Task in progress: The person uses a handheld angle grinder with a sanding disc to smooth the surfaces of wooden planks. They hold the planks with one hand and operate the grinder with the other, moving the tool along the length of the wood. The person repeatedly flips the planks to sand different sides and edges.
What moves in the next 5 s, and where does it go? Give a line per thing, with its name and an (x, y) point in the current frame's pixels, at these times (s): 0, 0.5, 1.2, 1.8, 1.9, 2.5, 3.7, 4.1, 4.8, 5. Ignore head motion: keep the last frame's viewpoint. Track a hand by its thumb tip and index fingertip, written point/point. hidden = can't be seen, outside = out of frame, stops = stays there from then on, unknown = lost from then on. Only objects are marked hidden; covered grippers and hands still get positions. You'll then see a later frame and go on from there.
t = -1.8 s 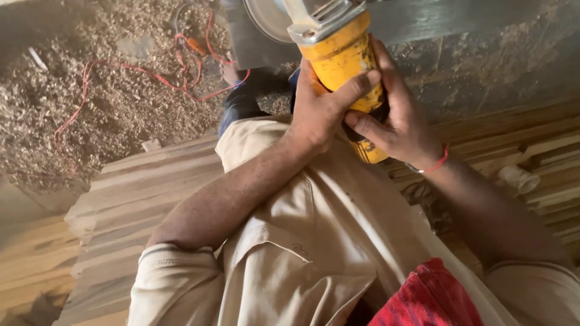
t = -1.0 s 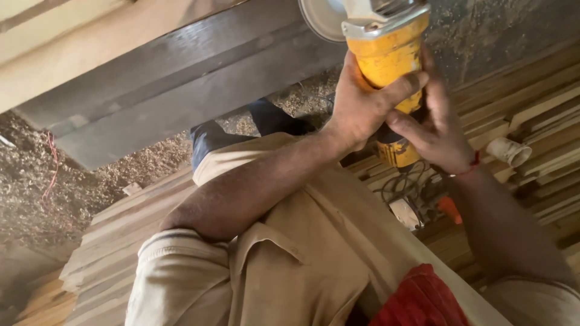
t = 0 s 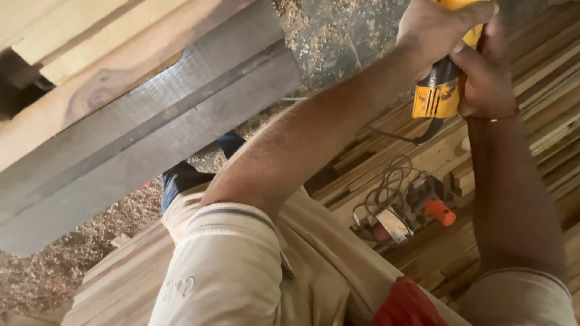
yellow angle grinder: (453, 43) (326, 86) (94, 186) outside outside (239, 138) (457, 108) (390, 99) (209, 174) (273, 147)
left hand: (495, 10)/(468, 20) (354, 99)/(327, 64) (113, 195)/(101, 165) outside outside (262, 151)/(243, 117) (495, 63)/(474, 74) (419, 116)/(400, 91) (240, 192)/(232, 164) (301, 167)/(286, 134)
right hand: (451, 45)/outside (341, 131)/(342, 77) (147, 217)/(90, 162) (15, 252)/outside (39, 241)/outside (261, 180)/(248, 121) (456, 97)/(467, 77) (382, 149)/(400, 97) (244, 216)/(235, 165) (291, 191)/(298, 142)

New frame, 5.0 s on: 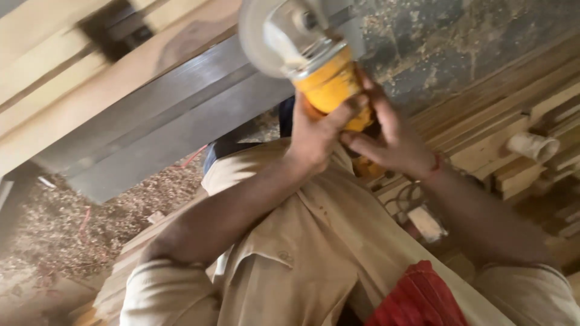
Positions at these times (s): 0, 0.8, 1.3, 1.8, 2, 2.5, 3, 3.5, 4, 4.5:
yellow angle grinder: (328, 84) (433, 59) (249, 107) (112, 151) (27, 183) (23, 201) (86, 157) (184, 129) (321, 78) (496, 17)
left hand: (356, 102)/(340, 73) (466, 80)/(431, 51) (279, 121)/(263, 93) (128, 156)/(123, 131) (34, 190)/(36, 162) (35, 203)/(34, 179) (88, 156)/(90, 138) (198, 133)/(188, 109) (352, 89)/(331, 58) (544, 26)/outside
right hand: (341, 136)/(356, 73) (422, 111)/(461, 47) (282, 153)/(266, 84) (155, 185)/(108, 130) (86, 204)/(16, 162) (97, 221)/(2, 184) (144, 183)/(74, 137) (229, 174)/(189, 104) (340, 141)/(332, 66) (484, 85)/outside

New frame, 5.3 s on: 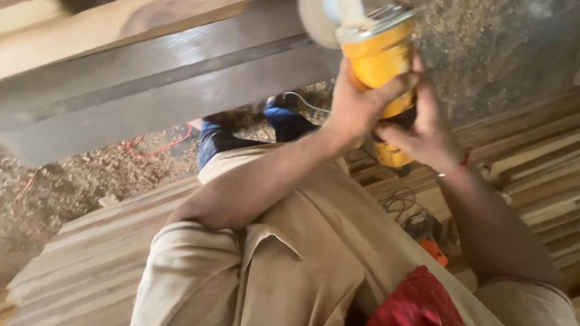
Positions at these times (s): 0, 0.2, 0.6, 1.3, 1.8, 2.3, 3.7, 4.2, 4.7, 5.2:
yellow angle grinder: (382, 62) (296, 81) (105, 105) (17, 241) (156, 304) outside outside outside outside outside
long brown plank with dark knot: (100, 29) (100, 29) (100, 29) (100, 29) (100, 29) (273, 71) outside outside outside outside
left hand: (405, 81)/(388, 48) (323, 95)/(309, 64) (124, 114)/(117, 84) (60, 248)/(50, 207) (174, 295)/(159, 277) outside outside outside outside outside
right hand: (374, 122)/(404, 52) (316, 139)/(322, 60) (164, 156)/(111, 77) (186, 183)/(138, 147) (466, 53)/(489, 9) (422, 68)/(424, 41) outside outside outside outside

